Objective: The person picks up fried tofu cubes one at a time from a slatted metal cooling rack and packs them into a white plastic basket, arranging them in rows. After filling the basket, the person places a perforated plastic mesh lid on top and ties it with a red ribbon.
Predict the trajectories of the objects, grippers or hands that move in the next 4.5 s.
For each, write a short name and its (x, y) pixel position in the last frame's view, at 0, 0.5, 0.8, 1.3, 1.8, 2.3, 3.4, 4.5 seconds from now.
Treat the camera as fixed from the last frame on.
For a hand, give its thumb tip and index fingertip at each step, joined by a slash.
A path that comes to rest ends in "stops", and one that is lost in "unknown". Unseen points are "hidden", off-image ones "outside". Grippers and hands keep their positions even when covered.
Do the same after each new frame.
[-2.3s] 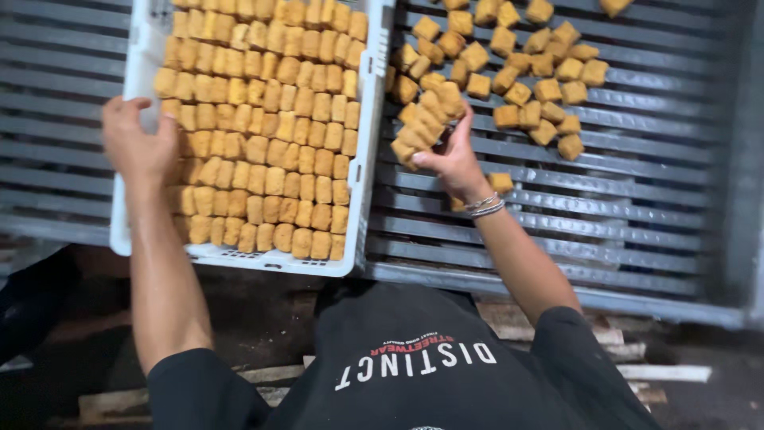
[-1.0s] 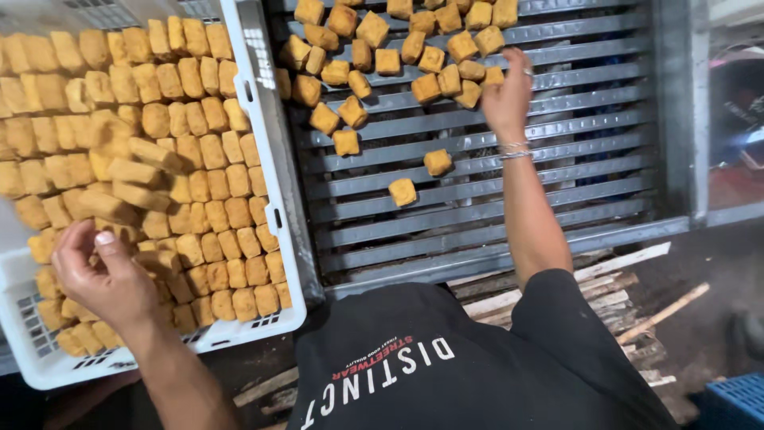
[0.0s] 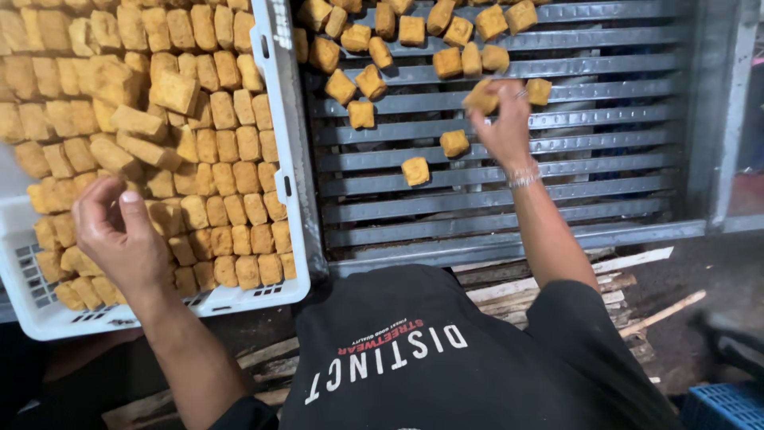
handful of fried tofu cubes: (482, 97) (413, 156) (443, 30) (402, 2) (402, 25) outside (191, 90) (191, 90)
left hand: (129, 198)/(123, 188) (137, 192)/(129, 184) (137, 195)/(126, 186) (139, 195)/(126, 186) (152, 187)/(136, 175) (144, 176)/(128, 164) (216, 183)/(202, 167) (221, 183)/(207, 167)
right hand: (469, 118)/(482, 99) (421, 172)/(411, 147) (435, 71)/(447, 24) (395, 43)/outside (402, 53)/(404, 7) (350, 32)/outside (419, 104)/(433, 91) (493, 86)/(500, 61)

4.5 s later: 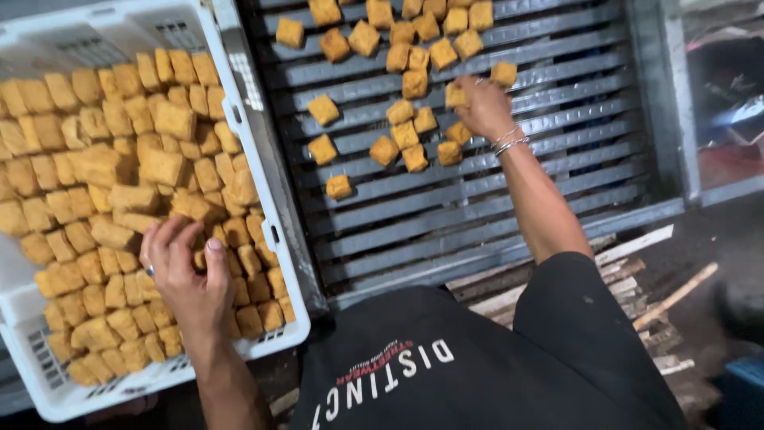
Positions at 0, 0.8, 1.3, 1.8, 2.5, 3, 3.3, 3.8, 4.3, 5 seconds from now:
handful of fried tofu cubes: (457, 96) (430, 101) (408, 114) (372, 124) (238, 147) (193, 172) stops
handful of fried tofu cubes: hidden hidden hidden hidden hidden (451, 153) (401, 127) (370, 156) (323, 93) (353, 0)
left hand: (214, 242)/(199, 229) (218, 246)/(204, 233) (219, 244)/(204, 232) (223, 238)/(207, 225) (221, 240)/(184, 220) (230, 229)/(205, 210) (228, 231)/(204, 212) (236, 234)/(213, 216) stops
right hand: (458, 108)/(459, 85) (419, 109)/(431, 88) (400, 141)/(416, 108) (364, 147)/(370, 111) (247, 190)/(272, 90) (455, 160)/(445, 142) (401, 134)/(409, 114) (379, 177)/(374, 154) (329, 125)/(325, 92) (364, 38)/outside

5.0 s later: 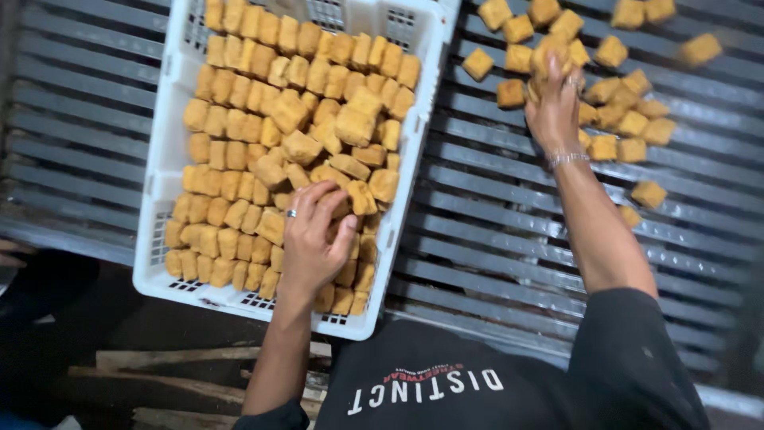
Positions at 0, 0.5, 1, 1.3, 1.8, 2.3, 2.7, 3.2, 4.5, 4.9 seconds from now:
handful of fried tofu cubes: (549, 60) (288, 163) (308, 166) (308, 166) (308, 166) (308, 166) hidden hidden hidden hidden
handful of fried tofu cubes: hidden hidden (594, 154) (652, 148) (647, 131) (607, 79) (307, 42) (323, 84) hidden hidden
left hand: (349, 218)/(341, 195) (283, 223)/(236, 182) (252, 208)/(237, 193) (249, 209)/(237, 198) (249, 209)/(241, 199) (305, 165)/(275, 133) (323, 136)/(313, 104) (281, 125)/(271, 121) (321, 113)/(304, 109) (310, 168)/(303, 158)
right hand: (533, 93)/(557, 48) (301, 224)/(316, 132) (589, 160)/(608, 147) (636, 155)/(666, 145) (630, 136)/(679, 121) (577, 106)/(639, 59) (339, 76)/(298, 23) (379, 119)/(373, 93) (413, 142)/(404, 127) (345, 174)/(340, 147)

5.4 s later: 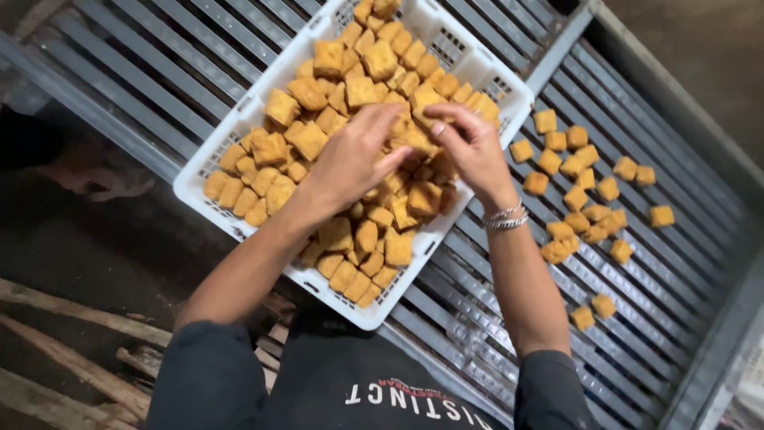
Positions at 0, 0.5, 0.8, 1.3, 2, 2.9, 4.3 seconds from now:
left hand: (404, 152)/(394, 107) (250, 187)/(226, 153) (292, 194)/(283, 179) (382, 240)/(377, 212) (249, 174)/(246, 165) (345, 288)/(346, 267) (530, 175)/(520, 147)
right hand: (435, 128)/(434, 110) (443, 143)/(442, 124) (425, 206)/(429, 174) (395, 220)/(390, 199) (418, 222)/(415, 207) (491, 253)/(497, 234) (572, 242)/(600, 237)

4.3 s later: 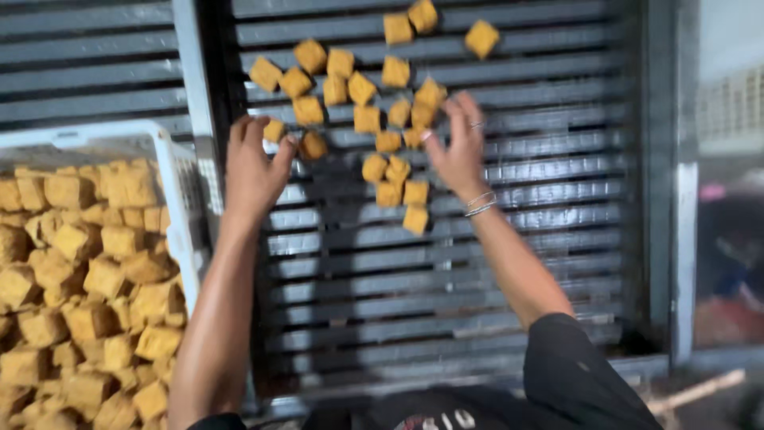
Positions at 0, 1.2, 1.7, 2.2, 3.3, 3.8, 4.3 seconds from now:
handful of fried tofu cubes: (352, 96) (336, 81) (185, 47) outside (24, 88) stops
dark browned tofu cube: (313, 146) (313, 146) (313, 146) (313, 146) (356, 204) (259, 171) hidden
small handful of fried tofu cubes: hidden hidden (354, 135) (354, 135) (345, 90) hidden hidden
fried tofu cube: hidden hidden hidden hidden (397, 121) (382, 98) (366, 73)
left hand: (291, 141)/(262, 120) (369, 105)/(321, 69) (245, 55)/(183, 0) (177, 60)/(141, 31) (371, 209)/(352, 186) (263, 160)/(280, 155) unknown
right hand: (426, 133)/(450, 103) (331, 74)/(345, 59) outside/(196, 2) (303, 59)/(310, 30) (359, 93)/(375, 60) unknown

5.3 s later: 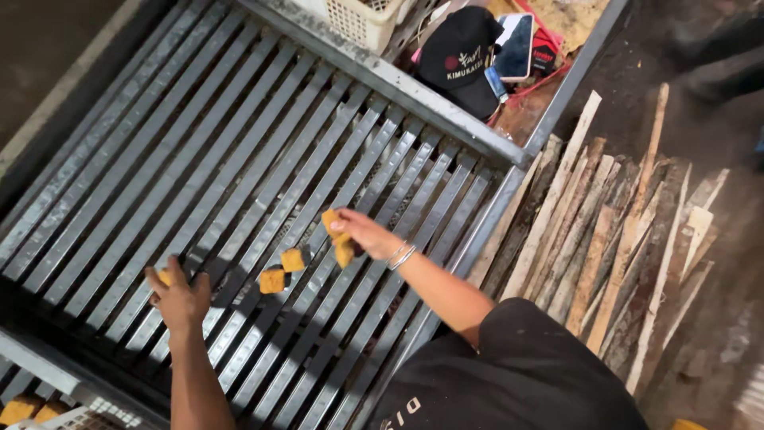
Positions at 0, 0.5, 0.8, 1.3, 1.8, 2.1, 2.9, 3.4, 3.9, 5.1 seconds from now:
handful of fried tofu cubes: (338, 236) (309, 246) (290, 262) (307, 249) (296, 251) (223, 255) outside outside outside hidden
fried tofu cube: (165, 278) (268, 284) hidden hidden hidden hidden hidden hidden hidden hidden
fried tofu cube: hidden hidden hidden hidden hidden hidden (57, 321) (82, 286) hidden hidden
left hand: (204, 273)/(174, 259) (287, 294)/(250, 270) (302, 288)/(266, 255) (330, 264)/(297, 246) (315, 278)/(274, 258) (236, 300)/(190, 278) outside outside outside (365, 388)/(353, 388)
right hand: (332, 225)/(327, 222) (300, 231)/(295, 232) (277, 248)/(278, 248) (314, 231)/(304, 227) (306, 232)/(282, 238) (234, 238)/(212, 244) outside (106, 266)/(92, 254) (18, 363)/(1, 359) (403, 306)/(412, 298)

